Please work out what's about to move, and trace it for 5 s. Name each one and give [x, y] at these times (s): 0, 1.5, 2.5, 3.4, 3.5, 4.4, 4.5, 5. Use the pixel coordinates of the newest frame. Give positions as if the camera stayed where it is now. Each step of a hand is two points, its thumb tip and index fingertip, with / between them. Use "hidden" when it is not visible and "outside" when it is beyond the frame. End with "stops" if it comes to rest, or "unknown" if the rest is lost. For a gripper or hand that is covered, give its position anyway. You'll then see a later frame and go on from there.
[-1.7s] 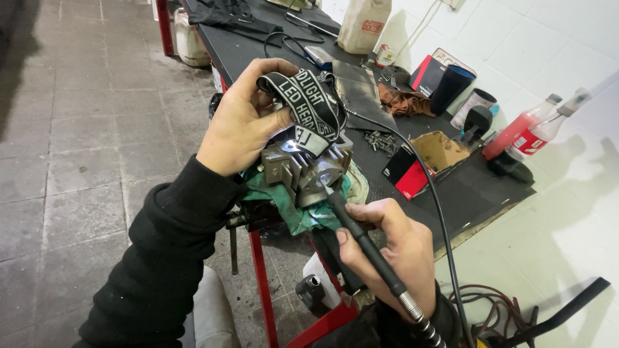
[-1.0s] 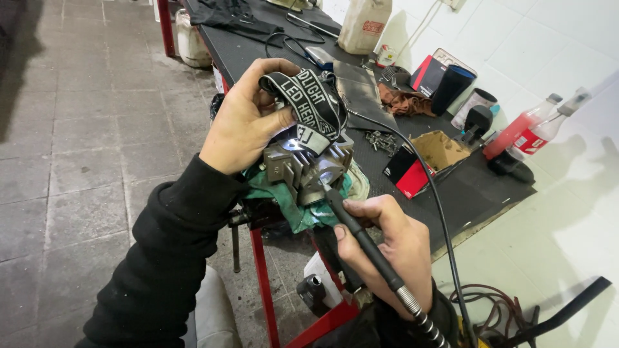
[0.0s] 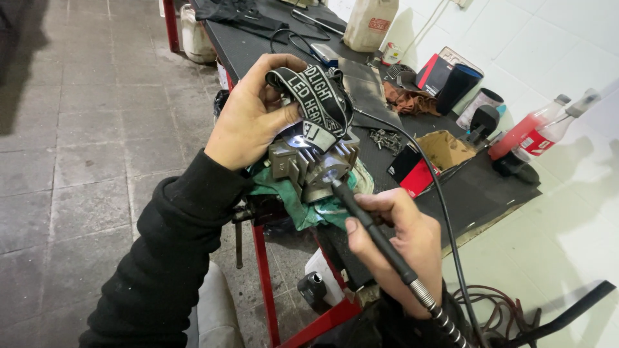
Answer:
black flex-shaft rotary tool handpiece: [378, 239] [367, 250] [370, 251] [365, 254] [369, 254] [382, 246] [387, 241] [380, 247]
right hand: [351, 222]/[364, 202] [342, 230]/[358, 210] [346, 231]/[364, 211] [342, 235]/[359, 216] [345, 234]/[362, 215] [357, 231]/[372, 208] [359, 229]/[373, 205] [355, 233]/[367, 207]

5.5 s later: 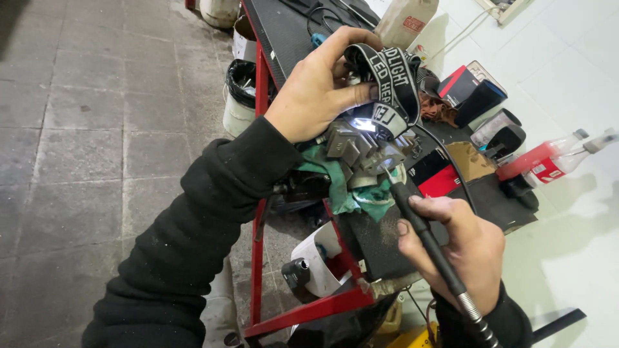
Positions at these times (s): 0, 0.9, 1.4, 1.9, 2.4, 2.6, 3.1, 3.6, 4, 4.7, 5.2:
black flex-shaft rotary tool handpiece: [430, 242] [436, 234] [428, 234] [428, 232] [428, 229] [428, 225] [427, 229] [434, 227] [430, 230] [443, 231] [446, 236]
right hand: [403, 227]/[421, 201] [404, 218]/[422, 192] [401, 220]/[417, 193] [400, 215]/[416, 188] [399, 211]/[417, 185] [398, 210]/[415, 184] [399, 210]/[415, 184] [402, 213]/[419, 187] [402, 215]/[418, 189] [409, 220]/[425, 192] [418, 226]/[431, 195]

